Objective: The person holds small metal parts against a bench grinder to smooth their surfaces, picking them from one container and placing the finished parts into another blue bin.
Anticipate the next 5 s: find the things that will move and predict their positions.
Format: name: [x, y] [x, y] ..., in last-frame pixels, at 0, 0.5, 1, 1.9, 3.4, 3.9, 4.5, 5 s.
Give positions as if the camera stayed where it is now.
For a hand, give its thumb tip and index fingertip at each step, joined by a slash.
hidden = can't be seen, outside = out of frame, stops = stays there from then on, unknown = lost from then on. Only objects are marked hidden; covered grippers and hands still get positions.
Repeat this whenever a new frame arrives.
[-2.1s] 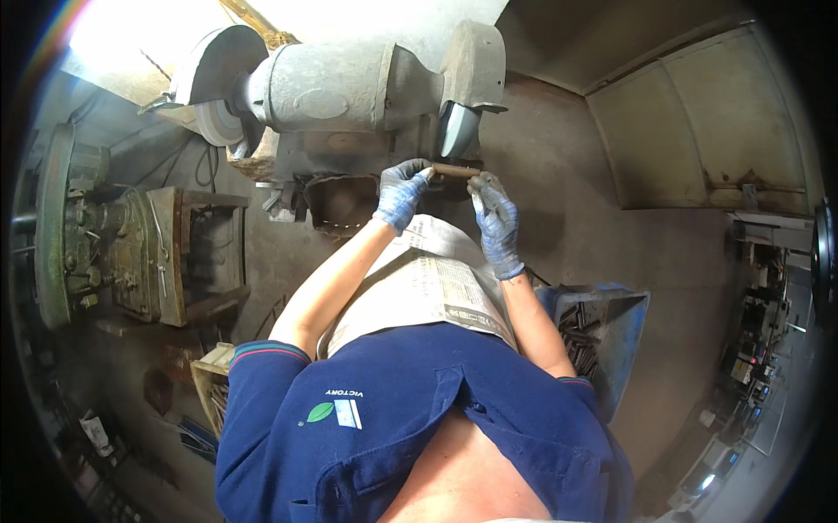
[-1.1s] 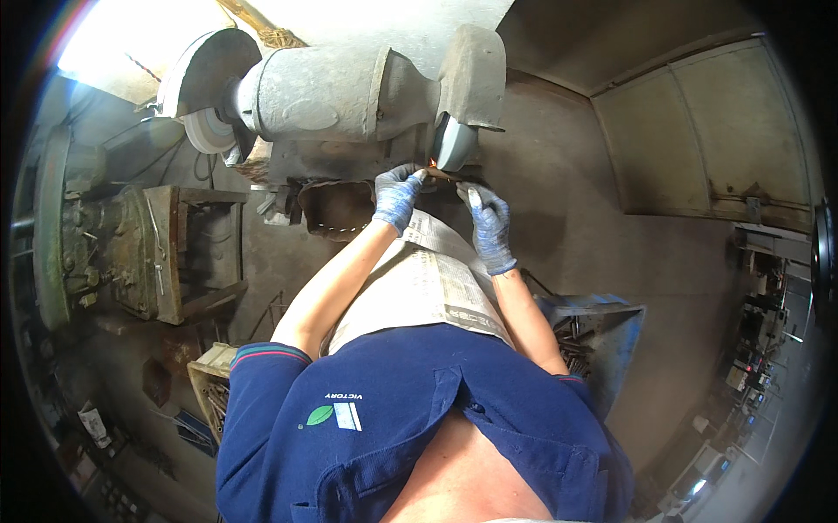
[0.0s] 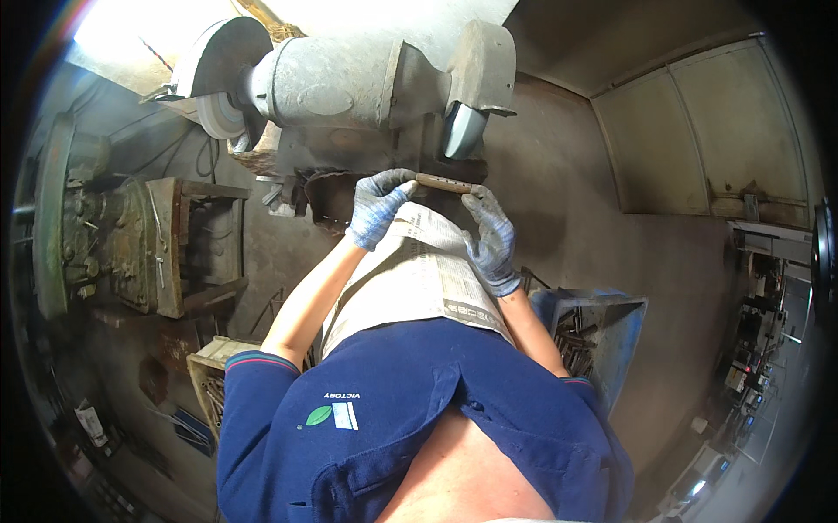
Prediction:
perforated metal tube: [443, 183] [452, 200] [452, 178] [446, 165] [498, 251] [576, 331] hidden hidden
left hand: [411, 185]/[414, 178] [420, 181]/[421, 188] [426, 177]/[428, 175] [428, 160]/[432, 161] [468, 234]/[475, 228] [396, 241]/[397, 235] [251, 341]/[250, 337] [256, 358]/[250, 355]
right hand: [458, 225]/[463, 198] [456, 260]/[471, 217] [469, 214]/[471, 194] [466, 184]/[466, 177] [482, 305]/[513, 277] [567, 356]/[578, 352] [487, 261]/[485, 252] [461, 253]/[458, 243]

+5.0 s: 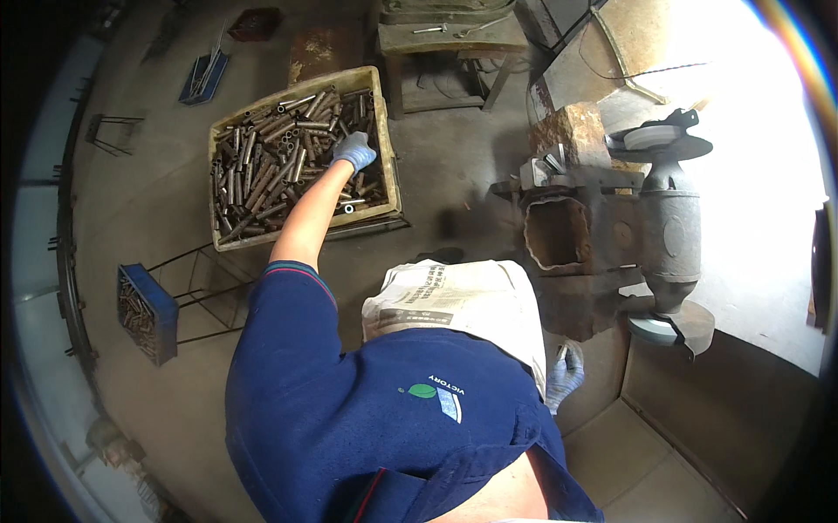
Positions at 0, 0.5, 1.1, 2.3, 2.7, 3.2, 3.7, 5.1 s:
perforated metal tube: hidden [354, 142] [596, 294] [603, 325] [619, 330] [616, 328] [616, 325] [617, 301]
left hand: [366, 152]/[363, 143] [349, 134]/[347, 135] [597, 264]/[594, 262] [621, 311]/[613, 315] [614, 308]/[616, 308] [615, 308]/[615, 309] [615, 309]/[615, 311] [616, 282]/[615, 284]
right hand: [562, 350]/[566, 344] [554, 364]/[558, 358] [567, 330]/[592, 317] [594, 347]/[602, 342] [602, 354]/[613, 351] [600, 345]/[611, 344] [606, 345]/[612, 342] [608, 324]/[614, 318]

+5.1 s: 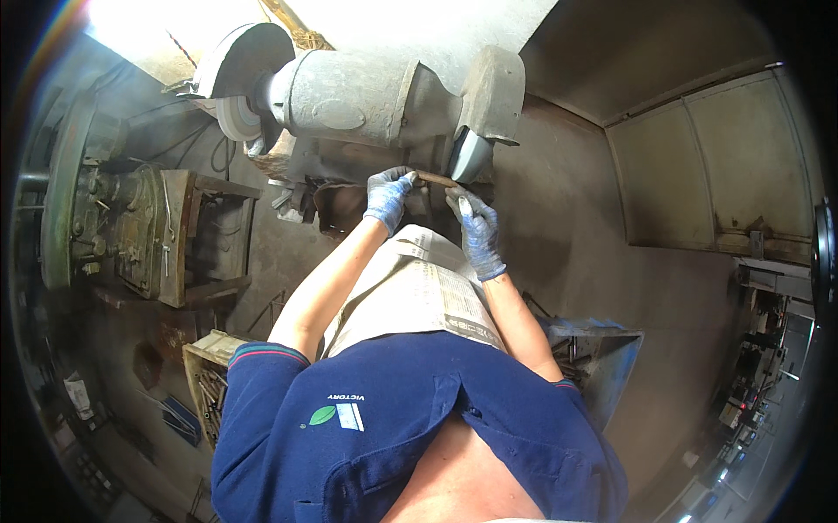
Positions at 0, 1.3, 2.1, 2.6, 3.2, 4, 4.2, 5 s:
perforated metal tube: [436, 179] [452, 207] [456, 186] [465, 189] [438, 184] [508, 294] [551, 346] hidden
left hand: [415, 172]/[418, 173] [426, 203]/[429, 200] [439, 181]/[441, 182] [447, 178]/[449, 182] [415, 181]/[418, 182] [475, 275]/[476, 272] [458, 271]/[460, 269] [246, 342]/[247, 336]
right hand: [457, 203]/[454, 191] [459, 254]/[471, 226] [475, 208]/[476, 199] [484, 207]/[481, 200] [455, 214]/[458, 199] [495, 341]/[525, 318] [541, 374]/[557, 362] [489, 292]/[485, 278]

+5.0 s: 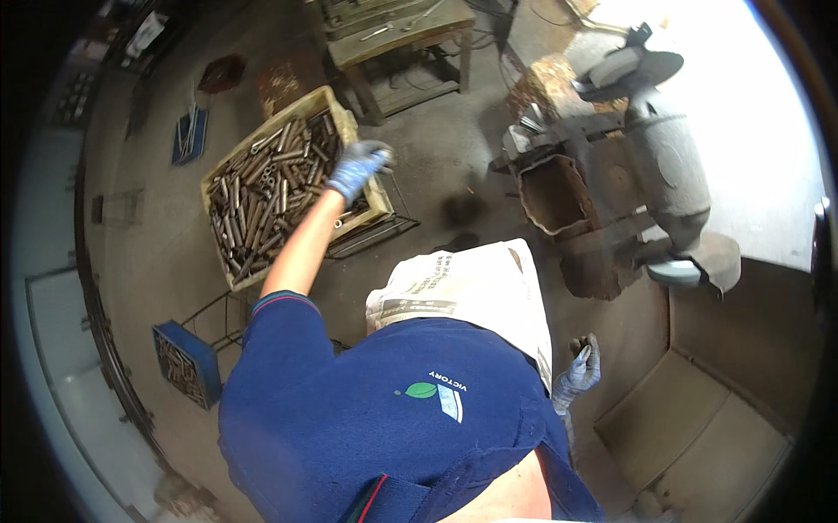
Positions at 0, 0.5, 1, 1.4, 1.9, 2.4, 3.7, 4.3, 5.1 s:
perforated metal tube: hidden hidden [383, 137] [592, 238] [621, 267] [633, 278] [632, 259] [629, 256] [640, 283]
left hand: [386, 155]/[390, 153] [330, 168]/[326, 162] [367, 127]/[371, 125] [573, 214]/[582, 206] [613, 246]/[613, 246] [623, 256]/[625, 256] [627, 244]/[628, 247] [627, 239]/[628, 243] [638, 251]/[629, 255]
right hand: [589, 347]/[591, 335] [594, 314]/[595, 304] [590, 323]/[593, 312] [570, 288]/[597, 267] [604, 293]/[623, 288] [618, 303]/[633, 297] [628, 285]/[632, 279] [624, 280]/[627, 275] [618, 316]/[642, 303]

